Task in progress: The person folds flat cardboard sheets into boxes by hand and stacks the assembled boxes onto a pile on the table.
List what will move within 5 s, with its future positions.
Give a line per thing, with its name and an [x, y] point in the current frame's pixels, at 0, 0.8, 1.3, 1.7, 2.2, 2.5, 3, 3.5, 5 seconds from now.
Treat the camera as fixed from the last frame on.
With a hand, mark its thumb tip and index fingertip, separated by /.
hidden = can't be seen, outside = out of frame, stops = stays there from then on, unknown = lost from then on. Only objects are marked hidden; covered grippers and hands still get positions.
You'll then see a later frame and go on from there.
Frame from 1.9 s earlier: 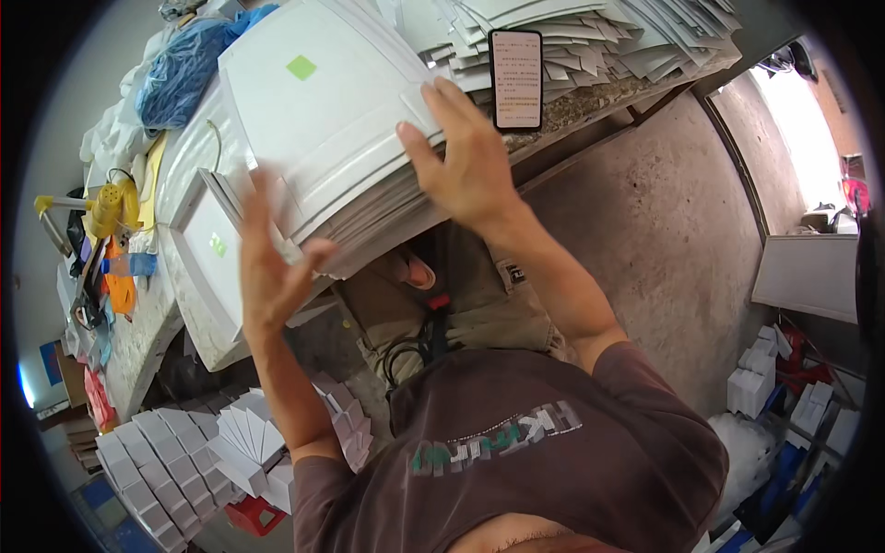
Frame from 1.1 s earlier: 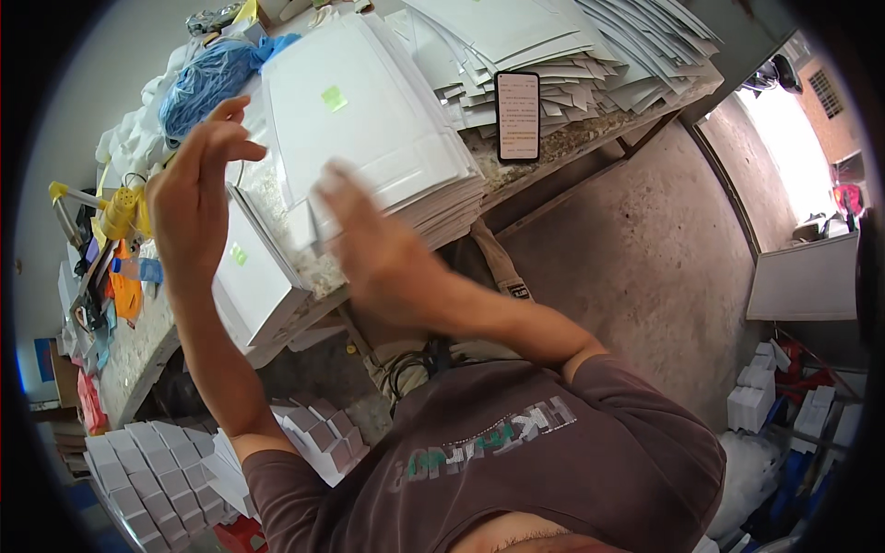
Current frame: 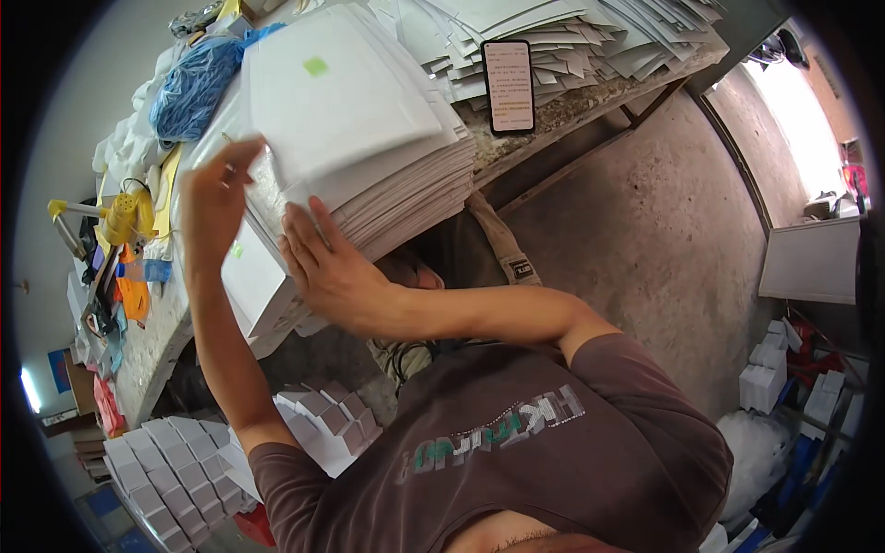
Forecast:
white cardboard box with green sticker: [339, 108] [309, 128] [294, 109] [360, 144] [330, 134] [306, 135] [297, 125] [217, 240] [238, 266]
left hand: [258, 177]/[267, 154] [338, 197]/[333, 169] [335, 188]/[314, 190] [365, 140]/[291, 102] [345, 214]/[340, 187] [348, 220]/[327, 172] [334, 178]/[307, 193] [277, 305]/[241, 288] [235, 316]/[216, 305]
right hand: [314, 290]/[286, 266] [395, 160]/[369, 147] [383, 157]/[401, 137] [403, 60]/[435, 1] [427, 150]/[414, 113] [386, 144]/[365, 143] [387, 144]/[390, 137] [272, 269]/[269, 259] [426, 295]/[412, 282]

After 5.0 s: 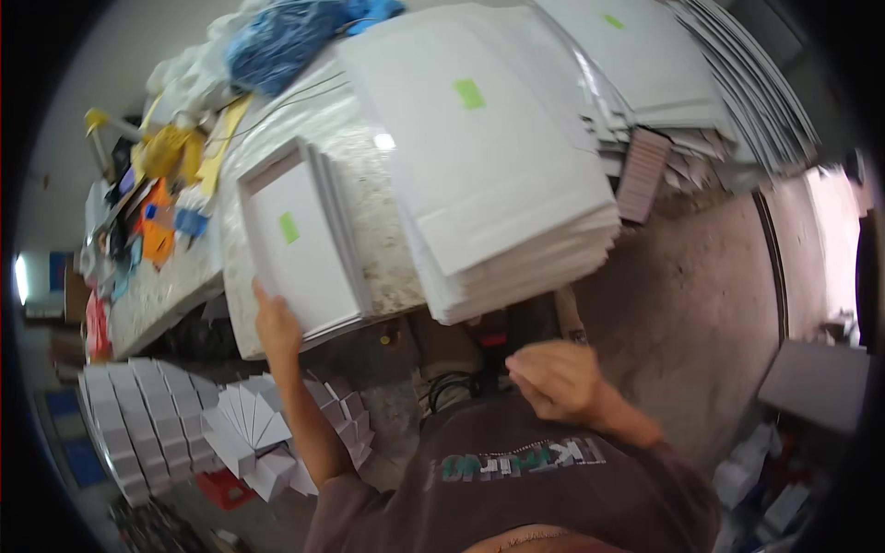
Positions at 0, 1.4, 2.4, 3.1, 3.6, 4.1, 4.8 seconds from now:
white cardboard box with green sticker: [297, 246] [348, 295] [348, 295] [348, 295] hidden hidden hidden
white cardboard box with green sticker: [477, 131] [496, 127] [545, 233] [490, 136] [300, 216] [272, 249] [291, 271]
left hand: [278, 300]/[259, 280] [466, 245]/[451, 222] [576, 329]/[603, 311] [458, 235]/[444, 211] [259, 93]/[264, 74] [276, 149]/[253, 136] [387, 207]/[398, 173]
right hand: [516, 365]/[510, 352] [525, 239]/[528, 202] [651, 199]/[690, 162] [521, 234]/[535, 217] [362, 310]/[367, 309] [336, 366]/[314, 332] [574, 265]/[604, 199]

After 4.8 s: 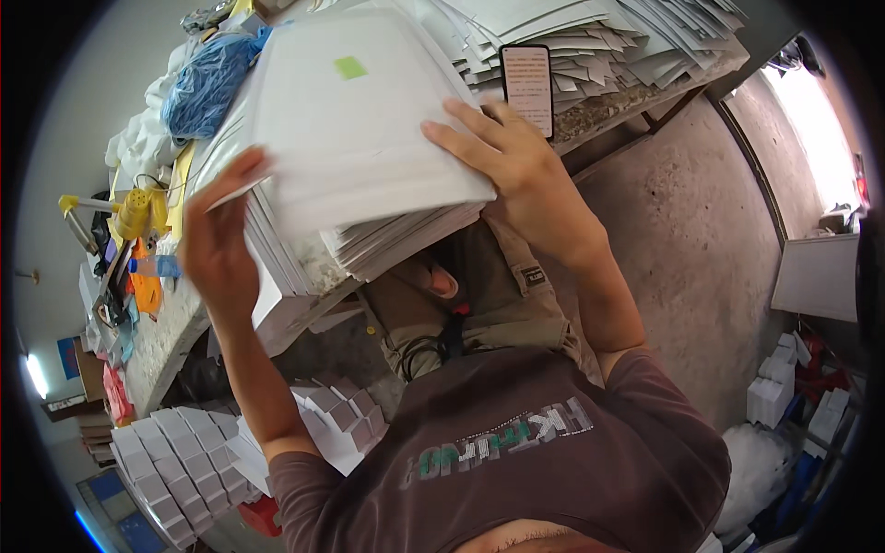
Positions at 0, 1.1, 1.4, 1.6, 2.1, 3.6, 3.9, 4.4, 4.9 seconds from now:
white cardboard box with green sticker: [362, 118] [392, 136] [395, 131] [358, 157] [332, 138] [225, 266] stops
white cardboard box with green sticker: hidden hidden hidden [342, 59] [342, 59] [365, 118] [360, 127] [355, 140] [340, 124]
left hand: [249, 193]/[242, 166] [255, 220]/[240, 208] [408, 105]/[370, 39] [505, 216]/[515, 183] [377, 200]/[360, 153] [381, 228]/[345, 173] [322, 230]/[321, 204] [321, 232]/[309, 202] [359, 220]/[346, 225]
right hand: [438, 186]/[444, 117] [463, 139]/[446, 106] [551, 102]/[587, 62] [518, 81]/[542, 19] [449, 129]/[417, 137] [515, 158]/[464, 113] [504, 156]/[448, 124] [420, 191]/[415, 160] [383, 188]/[402, 163]

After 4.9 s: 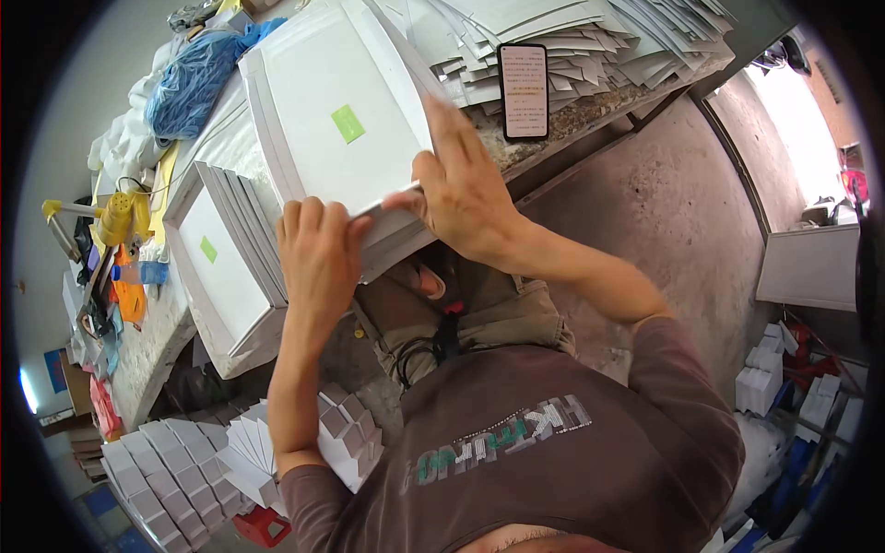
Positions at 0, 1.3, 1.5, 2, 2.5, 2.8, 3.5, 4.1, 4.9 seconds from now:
white cardboard box with green sticker: [343, 118] [325, 147] [310, 132] [221, 148] [231, 268] [212, 273] stops
white cardboard box with green sticker: hidden hidden hidden [328, 104] [328, 104] [315, 141] [358, 120] [360, 130] [352, 140]
left hand: [358, 218]/[345, 223] [375, 212]/[355, 181] [371, 196]/[345, 182] [200, 142]/[201, 139] [223, 156]/[208, 153] [324, 239]/[323, 214] [352, 225]/[359, 199] [383, 278]/[358, 268] [346, 211]/[347, 182]
right hand: [386, 184]/[406, 159] [445, 174]/[422, 163] [410, 165]/[396, 145] [293, 203]/[312, 187] [284, 326]/[259, 304] [413, 248]/[411, 226] [410, 196]/[411, 168] [447, 195]/[458, 126] [435, 168]/[436, 149]

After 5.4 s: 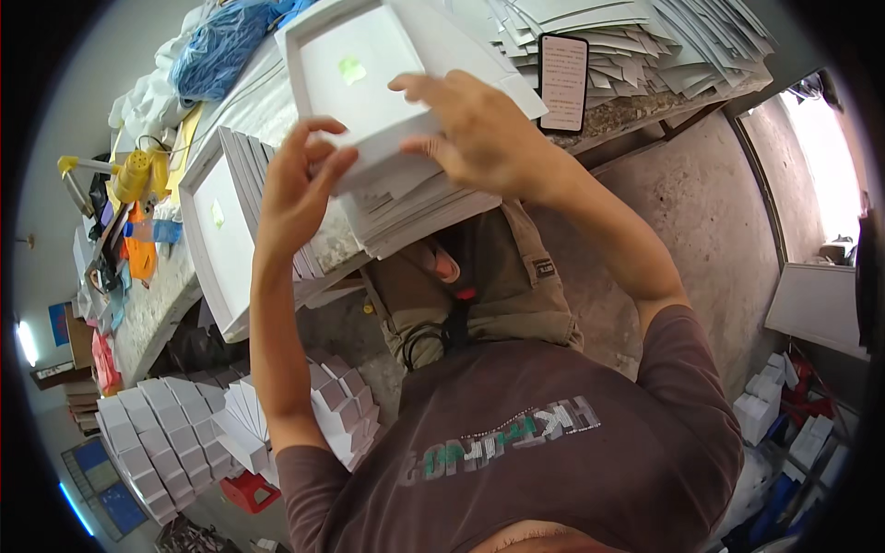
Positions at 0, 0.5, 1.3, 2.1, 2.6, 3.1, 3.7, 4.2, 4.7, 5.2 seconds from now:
white cardboard box with green sticker: [359, 86] [176, 181] [215, 236] [215, 236] [215, 236] [215, 236] [215, 236] [215, 236] [215, 236] hidden
white cardboard box with green sticker: [463, 48] [463, 48] [401, 75] [362, 107] [367, 70] [431, 90] [429, 111] [358, 84] [283, 91] [213, 256]
left hand: [359, 154]/[349, 144] [214, 276]/[206, 291] [402, 203]/[329, 142] [280, 153]/[271, 118] [368, 176]/[363, 145] [391, 268]/[359, 246] [527, 203]/[555, 156] [377, 170]/[373, 134] [269, 185]/[238, 165] [200, 145]/[193, 138]
right hand: [416, 152]/[422, 124] [236, 231]/[236, 222] [454, 103]/[486, 69] [571, 86]/[536, 57] [434, 164]/[417, 120] [469, 204]/[477, 95] [556, 74]/[582, 38] [429, 132]/[429, 121] [352, 166]/[364, 150] [254, 320]/[243, 294]

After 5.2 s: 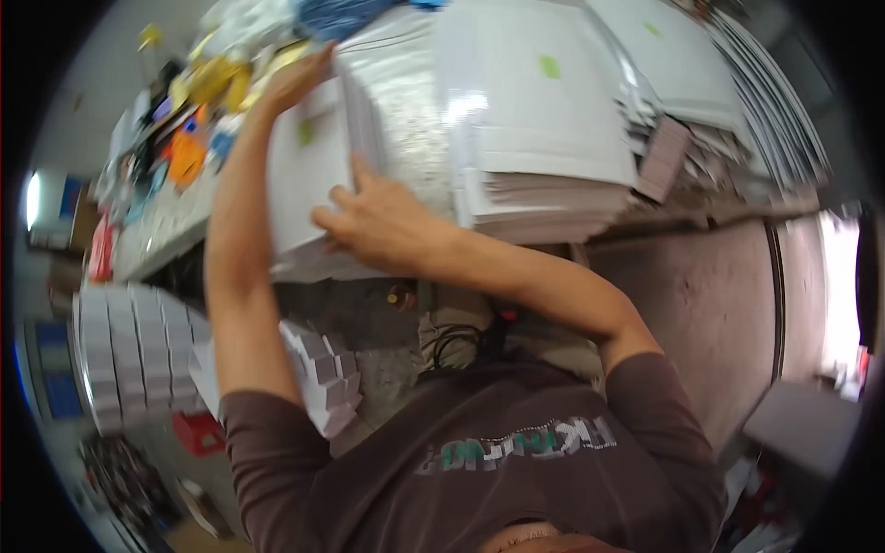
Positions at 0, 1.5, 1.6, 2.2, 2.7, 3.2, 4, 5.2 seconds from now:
white cardboard box with green sticker: [307, 166] [338, 143] [338, 143] [338, 143] [338, 143] [338, 143] hidden hidden
white cardboard box with green sticker: [546, 90] [552, 102] [556, 100] [632, 189] [580, 133] [548, 96] [312, 127] [376, 110]
white cardboard sheet with green sticker: hidden hidden hidden [571, 61] [571, 61] [571, 61] [571, 61] [595, 150]
left hand: [337, 60]/[326, 51] [524, 217]/[525, 182] [524, 190]/[515, 175] [614, 150]/[570, 105] [538, 211]/[562, 194] [490, 167]/[504, 129] [268, 217]/[273, 223] [423, 160]/[411, 126]
right hand: [334, 244]/[335, 214] [564, 179]/[564, 155] [568, 182]/[579, 149] [638, 183]/[702, 144] [635, 171]/[643, 161] [545, 179]/[560, 161] [333, 204]/[339, 179] [600, 209]/[614, 164]

